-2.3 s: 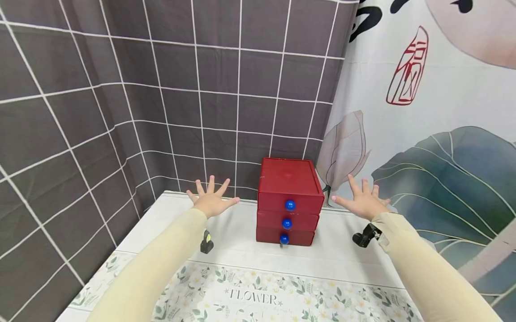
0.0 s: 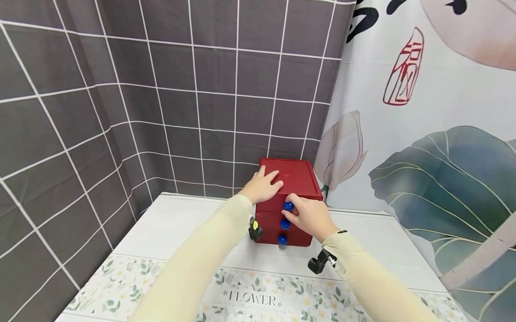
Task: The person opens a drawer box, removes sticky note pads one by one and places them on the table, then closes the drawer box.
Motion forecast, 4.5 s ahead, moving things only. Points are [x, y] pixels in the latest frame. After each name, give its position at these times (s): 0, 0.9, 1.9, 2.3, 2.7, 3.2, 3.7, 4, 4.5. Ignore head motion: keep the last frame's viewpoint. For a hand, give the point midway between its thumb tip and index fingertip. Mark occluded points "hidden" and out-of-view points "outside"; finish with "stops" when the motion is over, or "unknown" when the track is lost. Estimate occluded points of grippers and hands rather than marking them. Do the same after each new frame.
red drawer with blue knob: [289, 205] [289, 207] [289, 212] [289, 214] [289, 216] [290, 218] [290, 221] stops
right hand: [289, 209] [290, 213] [291, 219] [291, 221] [291, 222] [292, 225] [293, 227] stops

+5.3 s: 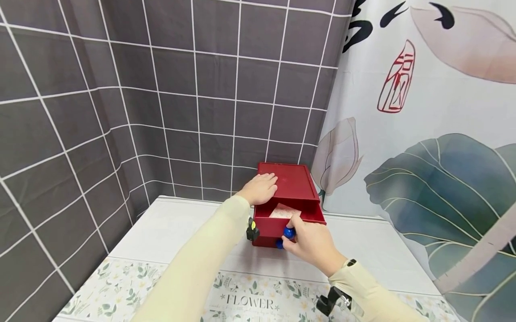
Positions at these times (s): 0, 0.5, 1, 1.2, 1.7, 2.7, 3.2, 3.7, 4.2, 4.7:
pale green sticky note pad: [285, 213] [285, 213] [285, 213] [285, 213] [281, 213] [285, 213] [286, 212] [291, 208] [298, 204] [305, 194]
right hand: [292, 233] [290, 236] [300, 210] [299, 213] [290, 220] [295, 223] [294, 220] [299, 211] [309, 199] [319, 190]

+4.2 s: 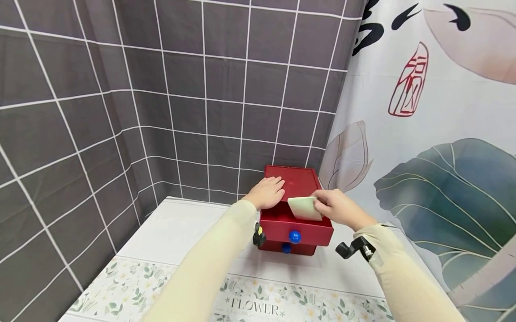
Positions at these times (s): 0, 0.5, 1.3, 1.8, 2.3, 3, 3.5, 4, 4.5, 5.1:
pale green sticky note pad: [305, 208] [313, 198] [335, 196] [345, 203] [345, 213] [342, 229] [340, 236] [337, 242] stops
right hand: [316, 203] [326, 195] [349, 198] [358, 207] [357, 219] [356, 237] [353, 244] stops

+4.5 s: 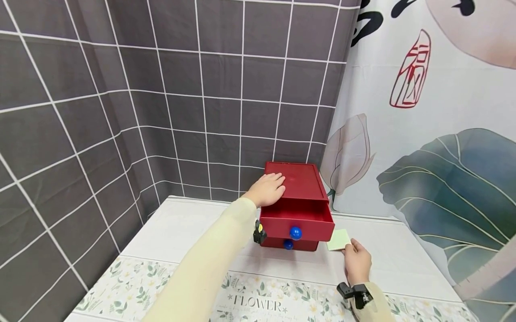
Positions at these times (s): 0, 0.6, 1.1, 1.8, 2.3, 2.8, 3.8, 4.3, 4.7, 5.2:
red drawer with blue knob: [297, 229] [297, 229] [297, 229] [297, 229] [297, 230] [296, 227] [295, 221] [295, 216] [294, 214] [294, 212]
right hand: [357, 244] [354, 242] [353, 229] [330, 229] [298, 238] [297, 236] [298, 228] [297, 226] stops

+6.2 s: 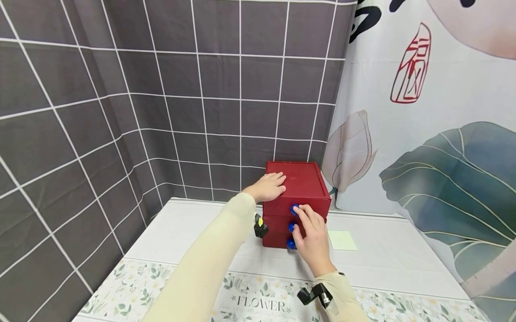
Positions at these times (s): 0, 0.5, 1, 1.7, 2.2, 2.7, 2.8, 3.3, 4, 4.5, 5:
right hand: [298, 218] [298, 218] [305, 224] [298, 229] [293, 230] [294, 230] [294, 230] [294, 233] [294, 236] [295, 239] [295, 241]

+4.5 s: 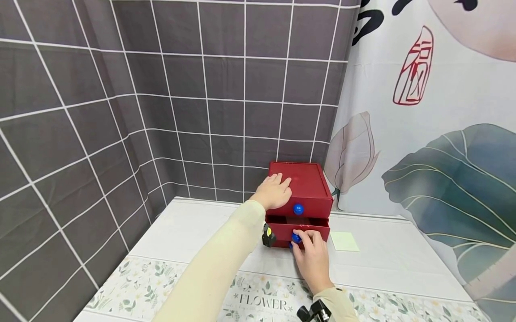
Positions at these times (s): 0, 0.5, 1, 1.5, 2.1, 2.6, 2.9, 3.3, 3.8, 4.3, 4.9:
red drawer with blue knob: [297, 233] [296, 235] [297, 236] [297, 239] [297, 241] [298, 242] stops
right hand: [297, 239] [297, 240] [297, 242] [298, 244] [298, 246] [298, 247] [298, 248] [299, 249] [299, 251] [298, 253] [310, 240]

